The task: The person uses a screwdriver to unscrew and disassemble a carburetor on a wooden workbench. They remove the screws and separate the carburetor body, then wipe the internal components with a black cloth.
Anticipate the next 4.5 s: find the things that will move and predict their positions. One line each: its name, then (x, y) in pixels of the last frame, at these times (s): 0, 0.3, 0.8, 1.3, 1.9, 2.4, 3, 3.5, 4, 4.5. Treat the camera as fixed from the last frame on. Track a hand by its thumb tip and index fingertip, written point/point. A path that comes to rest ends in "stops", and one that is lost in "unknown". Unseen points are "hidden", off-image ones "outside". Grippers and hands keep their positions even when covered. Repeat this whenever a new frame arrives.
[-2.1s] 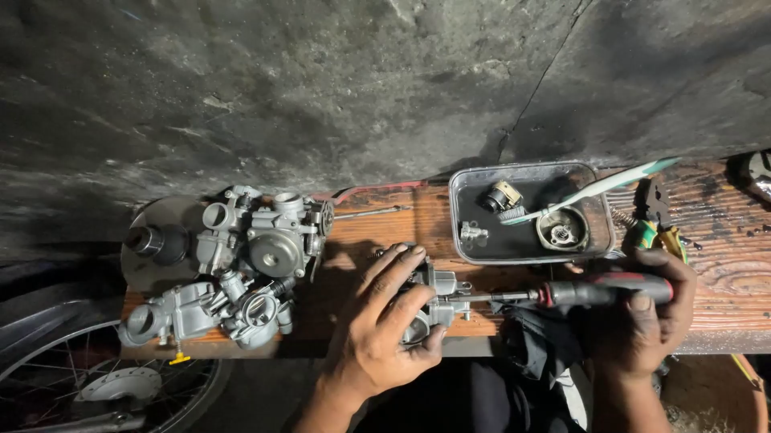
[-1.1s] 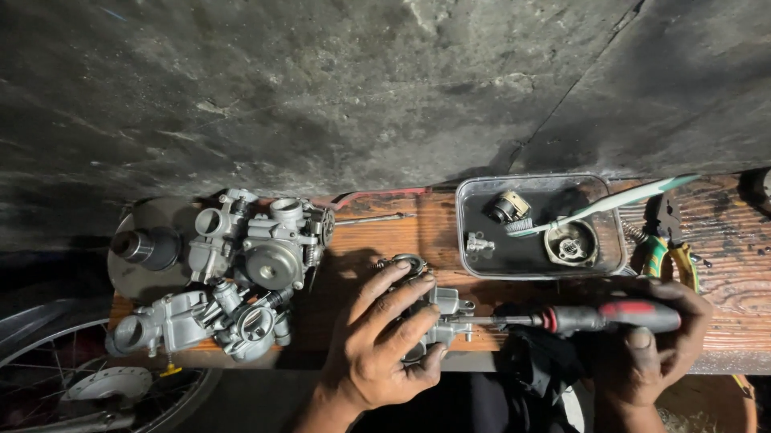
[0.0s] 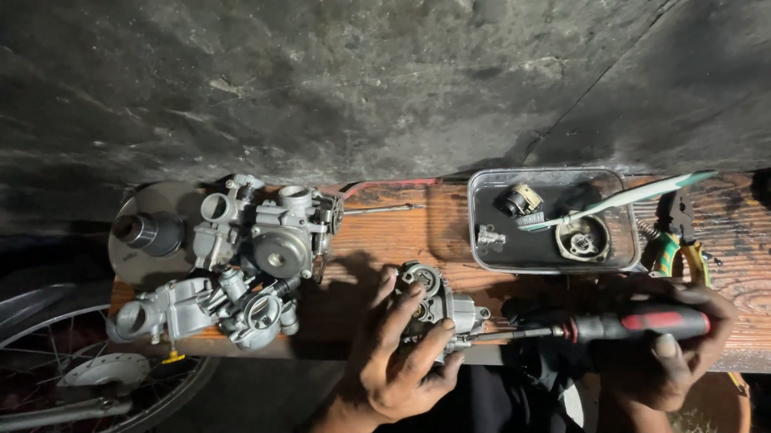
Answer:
silver metal carburetor: (434, 313) (434, 323) (431, 324) (419, 309) stops
red and black screwdriver: (590, 328) (585, 331) (581, 329) (569, 318) stops
left hand: (459, 352)/(449, 322) (470, 353)/(431, 294) (470, 353)/(426, 299) (457, 341)/(393, 297) stops
right hand: (663, 341)/(686, 302) (657, 332)/(675, 296) (657, 327)/(664, 291) (643, 317)/(640, 286) (659, 311)/(638, 277) (659, 318)/(643, 279) (665, 328)/(646, 278) (652, 321)/(646, 280) (663, 317)/(651, 279) (661, 326)/(658, 275)

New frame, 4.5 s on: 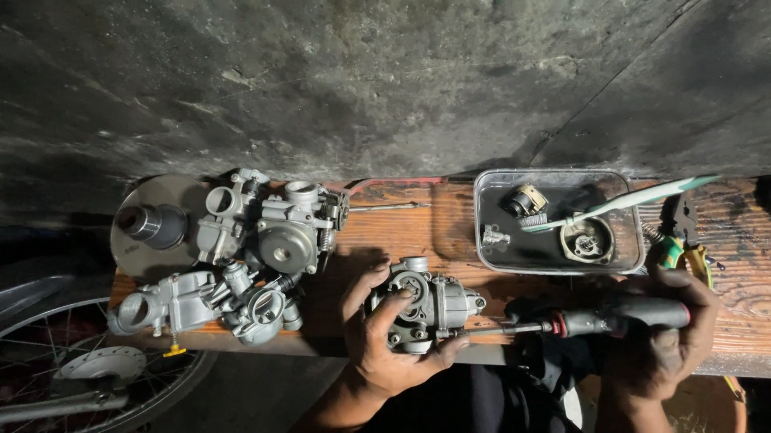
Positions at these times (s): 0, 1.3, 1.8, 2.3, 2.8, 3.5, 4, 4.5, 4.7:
right hand: (669, 327)/(665, 278) (654, 331)/(661, 297) (653, 333)/(651, 290) (656, 336)/(657, 286) (658, 337)/(659, 286) (646, 328)/(663, 287) (647, 334)/(660, 286) (653, 341)/(664, 288) (657, 332)/(665, 290)

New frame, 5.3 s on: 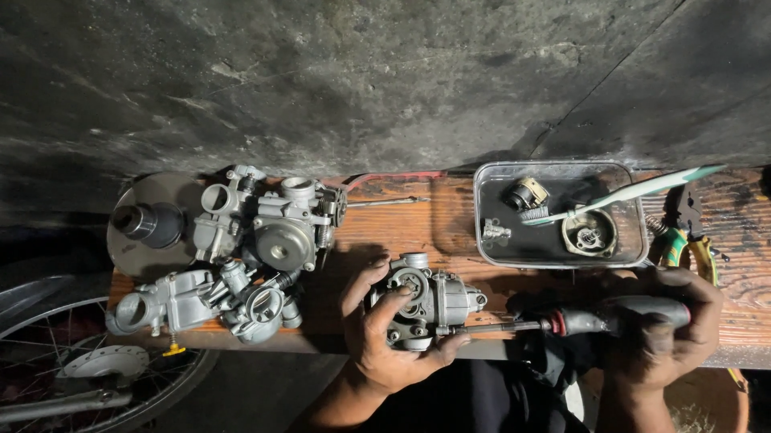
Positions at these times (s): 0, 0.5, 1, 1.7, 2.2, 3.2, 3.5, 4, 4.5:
right hand: (676, 315)/(663, 280) (658, 322)/(661, 280) (660, 326)/(660, 283) (670, 329)/(660, 276) (668, 327)/(662, 284) (645, 329)/(671, 286) (651, 333)/(672, 287) (651, 337)/(666, 284) (668, 324)/(654, 284)

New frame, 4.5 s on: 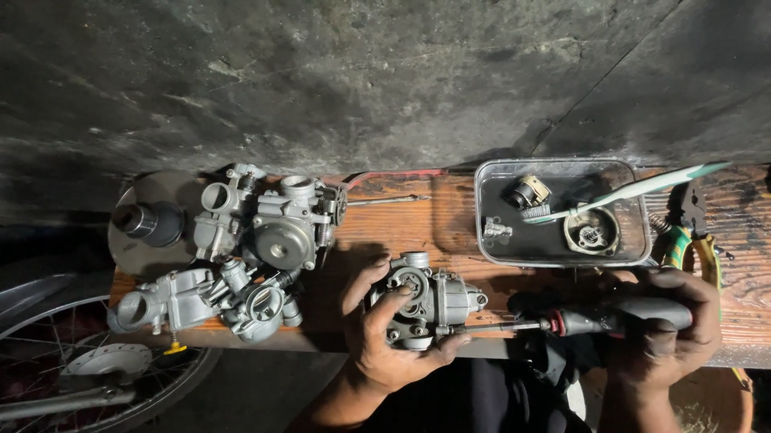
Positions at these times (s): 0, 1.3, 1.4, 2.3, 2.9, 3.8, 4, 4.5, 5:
right hand: (670, 324)/(657, 283) (653, 334)/(673, 284) (654, 330)/(672, 286) (652, 336)/(676, 284) (653, 340)/(672, 286) (682, 326)/(658, 284) (654, 331)/(667, 280) (657, 317)/(649, 274) (656, 330)/(667, 284)

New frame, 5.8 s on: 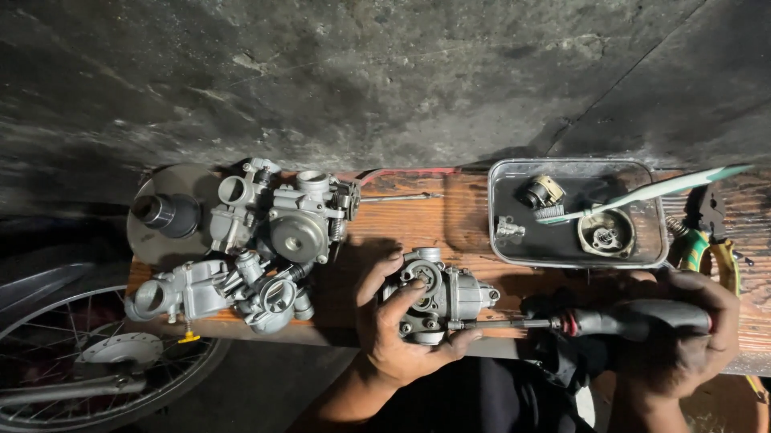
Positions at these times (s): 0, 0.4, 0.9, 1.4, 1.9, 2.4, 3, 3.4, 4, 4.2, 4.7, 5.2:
red and black screwdriver: (588, 322) (588, 323) (586, 318) (586, 319) (588, 320) (588, 322) (587, 320) (584, 316) (606, 319) (612, 309) stops
left hand: (477, 332)/(415, 286) (477, 331)/(416, 286) (478, 332)/(415, 285) (478, 332)/(415, 286) (479, 332)/(418, 286) (477, 333)/(416, 286) (478, 334)/(418, 287) (482, 329)/(417, 282) (471, 337)/(408, 292) (464, 335)/(415, 292) (446, 349)/(395, 300) (467, 334)/(432, 326)
right hand: (705, 326)/(679, 283) (691, 334)/(680, 289) (667, 330)/(694, 285) (673, 327)/(681, 296) (692, 344)/(683, 291) (692, 333)/(678, 293) (678, 324)/(680, 281) (668, 324)/(677, 285) (697, 338)/(701, 321) (707, 331)/(707, 313) (700, 323)/(700, 307) (703, 333)/(701, 310)

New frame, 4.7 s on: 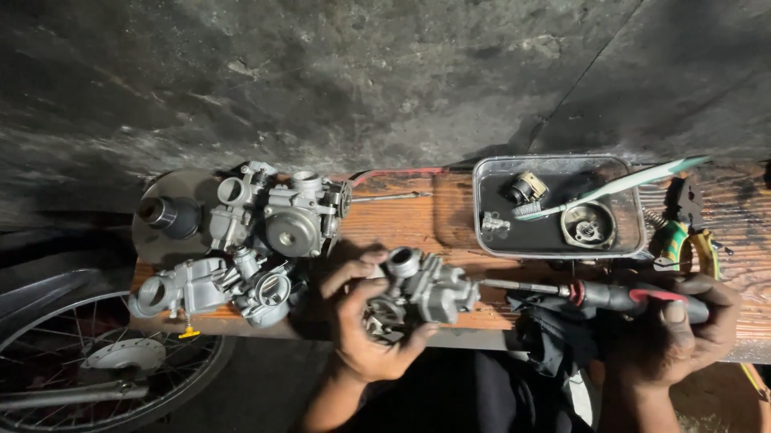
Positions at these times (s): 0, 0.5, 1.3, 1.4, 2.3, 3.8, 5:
silver metal carburetor: (416, 292) (432, 285) (441, 291) stops
left hand: (429, 330)/(381, 284) (452, 319)/(414, 306) (467, 314)/(442, 283) (469, 317)/(435, 284) (468, 322)/(424, 287) (465, 324)/(433, 294) (470, 318)/(436, 292)
right hand: (676, 306)/(680, 293) (680, 316)/(681, 296) (684, 313)/(685, 299) (688, 315)/(684, 300) (671, 305)/(674, 291) (670, 308)/(694, 288) (669, 298)/(686, 264)

